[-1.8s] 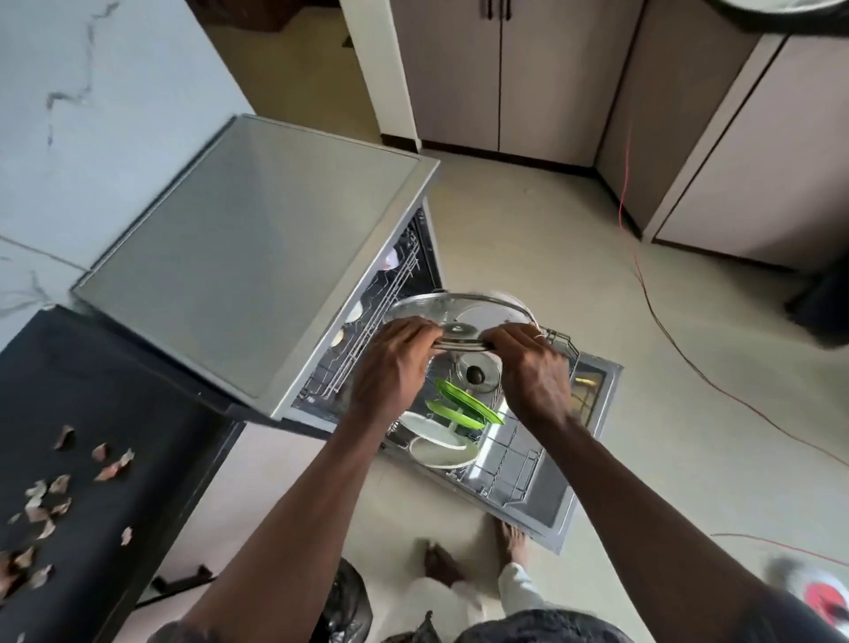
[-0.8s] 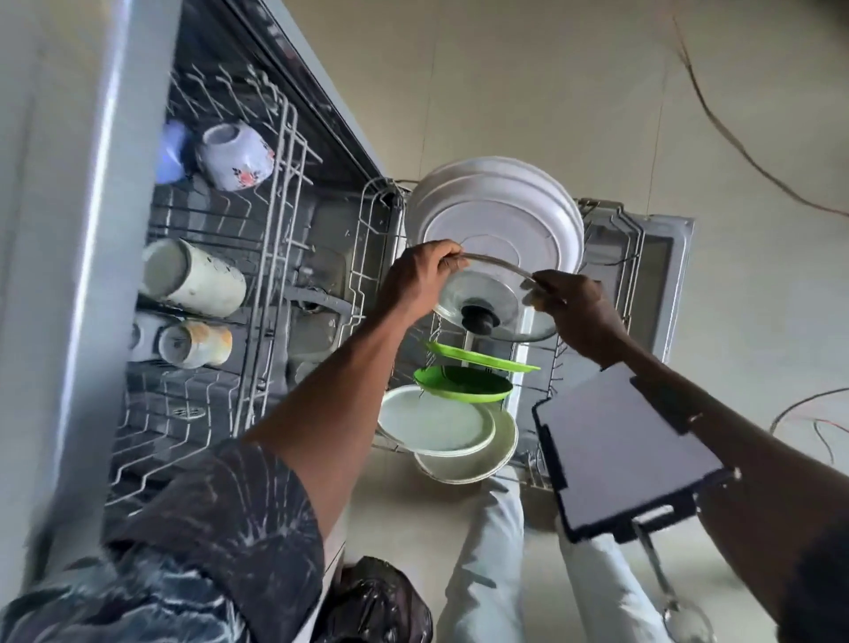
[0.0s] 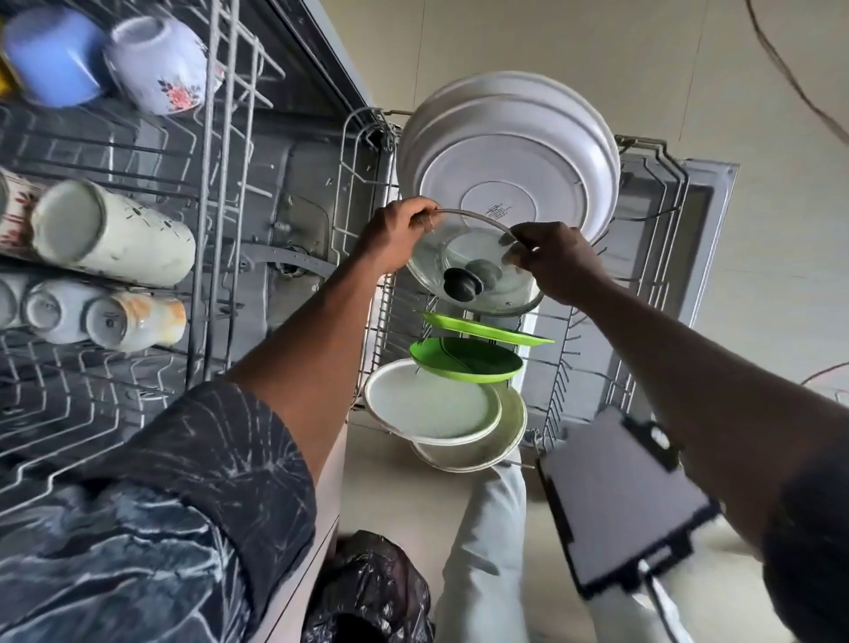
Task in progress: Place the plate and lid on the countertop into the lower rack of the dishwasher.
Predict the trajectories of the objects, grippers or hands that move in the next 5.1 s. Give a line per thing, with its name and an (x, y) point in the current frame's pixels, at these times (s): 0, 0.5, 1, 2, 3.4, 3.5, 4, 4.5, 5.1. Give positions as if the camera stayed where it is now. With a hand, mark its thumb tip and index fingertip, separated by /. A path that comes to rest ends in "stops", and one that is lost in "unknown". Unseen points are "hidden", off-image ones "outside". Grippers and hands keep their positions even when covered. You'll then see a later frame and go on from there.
glass lid with black knob: (472, 264) (476, 259) (477, 264) (476, 258) (478, 278) (482, 275) (488, 264) (497, 272) (497, 272)
left hand: (437, 217)/(436, 216) (451, 212)/(439, 207) (434, 220)/(429, 225) (442, 224)/(434, 219) (427, 265)/(429, 255) (436, 259)/(437, 250) (459, 238)/(447, 225) (432, 263)/(411, 260) outside
right hand: (513, 252)/(501, 246) (538, 250)/(516, 244) (530, 252)/(513, 249) (547, 243)/(530, 236) (539, 275)/(536, 276) (543, 270)/(542, 271) (548, 251)/(549, 240) (540, 276)/(550, 253) outside

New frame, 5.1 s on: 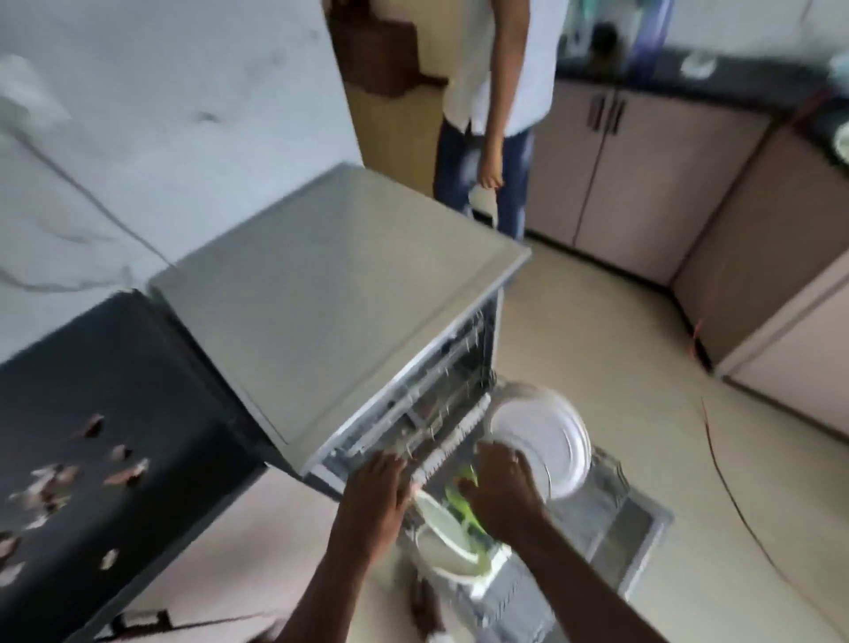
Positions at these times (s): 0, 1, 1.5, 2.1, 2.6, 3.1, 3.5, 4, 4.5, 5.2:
left hand: (414, 482)/(406, 473) outside outside outside outside outside outside outside outside outside
right hand: (459, 485)/(472, 482) outside outside outside outside outside outside outside outside outside

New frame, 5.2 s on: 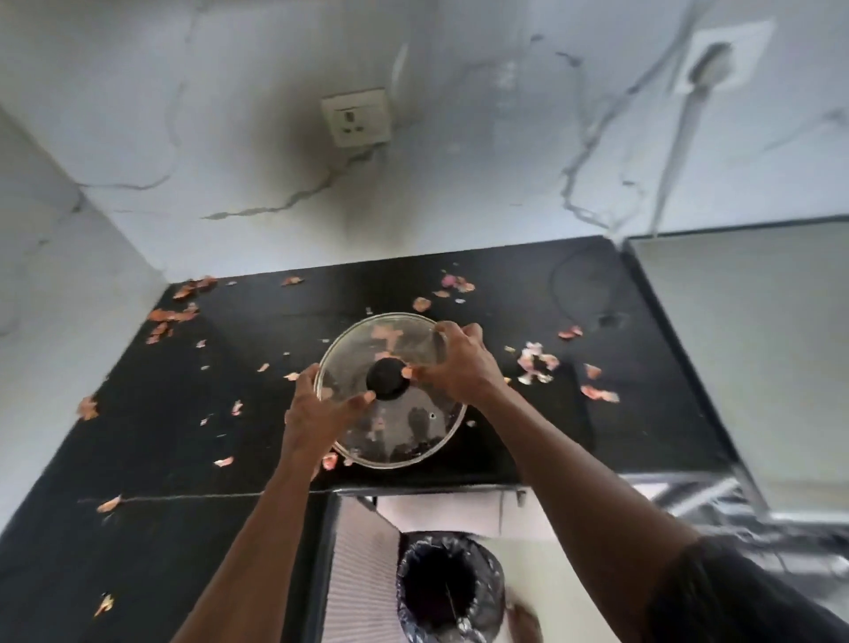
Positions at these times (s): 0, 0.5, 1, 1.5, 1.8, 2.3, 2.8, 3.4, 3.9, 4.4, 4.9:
steel-rimmed glass lid with black knob: (390, 390) (560, 439) (833, 583) outside outside outside outside outside outside outside outside
left hand: (372, 394)/(323, 370) (538, 445)/(496, 378) (786, 566)/(754, 474) outside outside outside outside (828, 620)/(836, 599) (840, 637)/outside (835, 625)/(837, 615) (835, 631)/(833, 618)
right hand: (404, 369)/(433, 330) (586, 453)/(655, 404) outside outside outside outside outside outside outside outside outside

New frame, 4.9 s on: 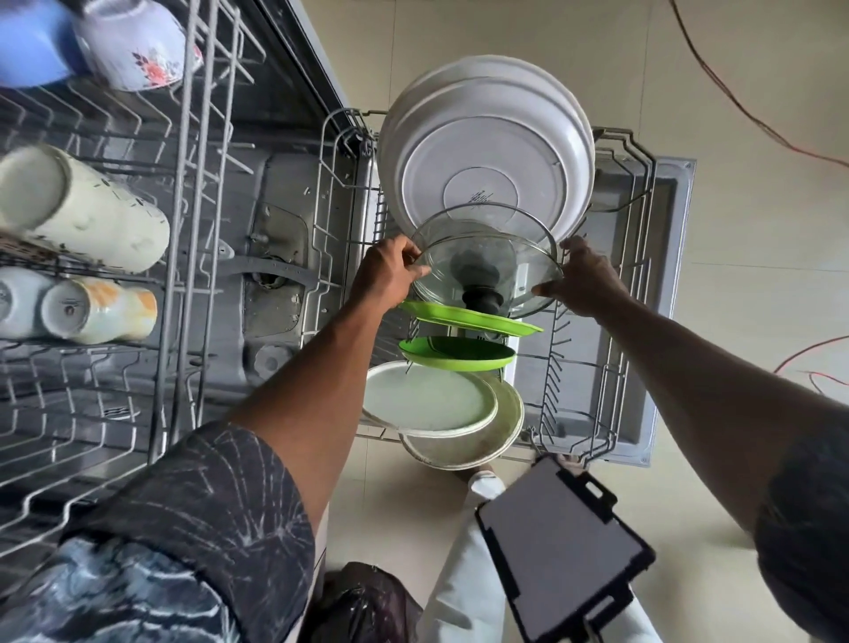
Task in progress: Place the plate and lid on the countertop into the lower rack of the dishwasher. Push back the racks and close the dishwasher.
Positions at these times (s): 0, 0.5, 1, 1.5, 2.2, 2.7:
left hand: (427, 267)/(415, 256) (438, 274)/(415, 251) (442, 291)/(416, 275) (481, 359)/(449, 352) (767, 568)/(691, 551) (709, 444)/(592, 448)
right hand: (533, 293)/(562, 252) (543, 299)/(556, 260) (545, 296)/(548, 270) (579, 309)/(560, 278) (820, 336)/(767, 298) (737, 298)/(659, 257)

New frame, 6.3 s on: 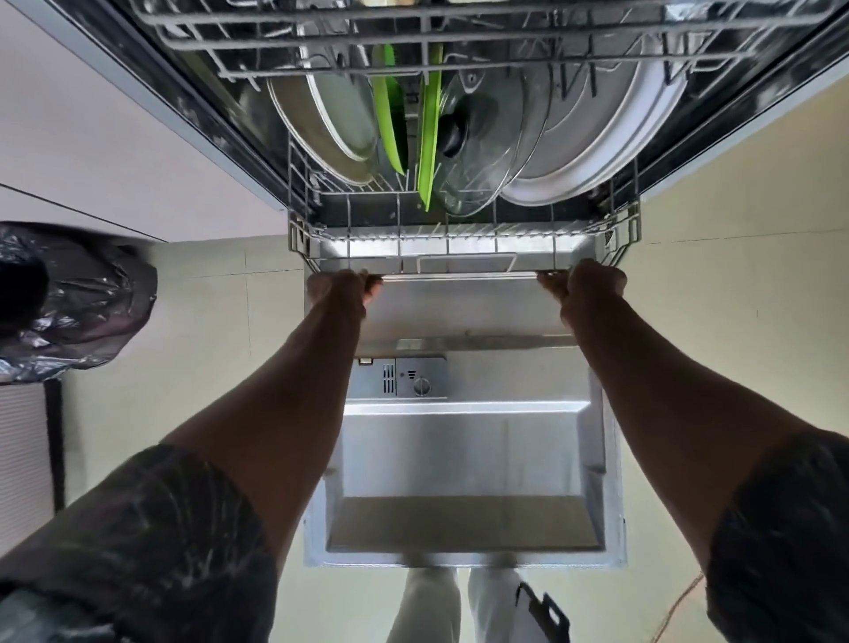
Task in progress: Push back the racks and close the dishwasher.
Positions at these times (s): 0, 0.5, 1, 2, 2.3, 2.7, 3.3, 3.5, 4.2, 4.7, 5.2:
wire dishwasher rack with plates: (462, 166) (462, 134) (460, 124) (465, 163) stops
stainless steel dishwasher door: (464, 404) (464, 404) (464, 404) (464, 404) (464, 404) (464, 404) (464, 429) (462, 425) (463, 444) (501, 531) (562, 616)
right hand: (558, 255)/(569, 238) (567, 210)/(569, 199) (560, 190)/(570, 181) (538, 355)/(528, 343) (530, 491)/(524, 473) (516, 566)/(508, 556) (506, 567)/(501, 561) (512, 544)/(505, 549) (532, 573)/(525, 559) outside outside

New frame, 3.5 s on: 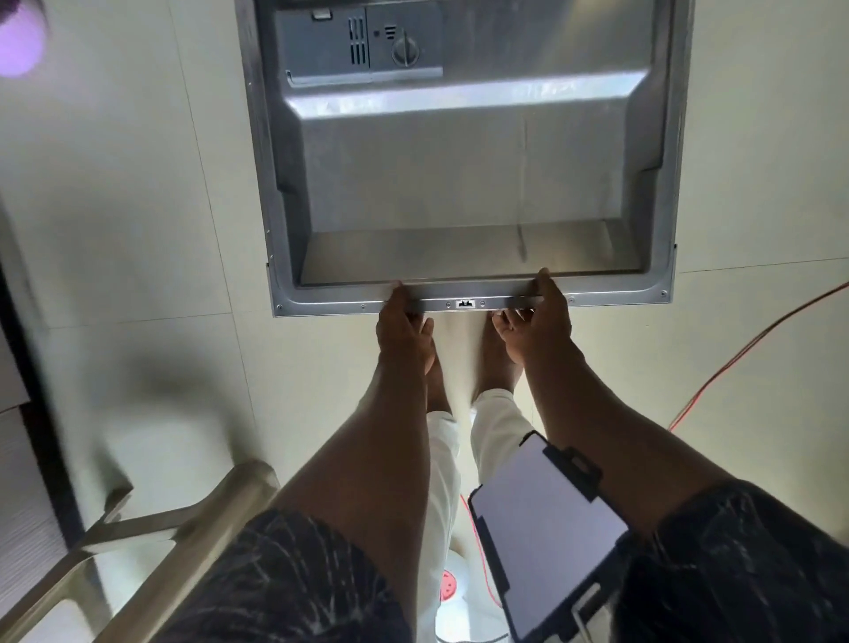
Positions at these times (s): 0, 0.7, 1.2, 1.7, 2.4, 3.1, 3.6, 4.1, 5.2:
stainless steel dishwasher door: (464, 99) (463, 69) outside outside hidden hidden hidden hidden hidden
left hand: (409, 283)/(417, 286) (377, 263)/(398, 276) (281, 81)/(312, 185) unknown
right hand: (529, 270)/(519, 282) (559, 253)/(546, 268) (822, 63)/(716, 139) unknown

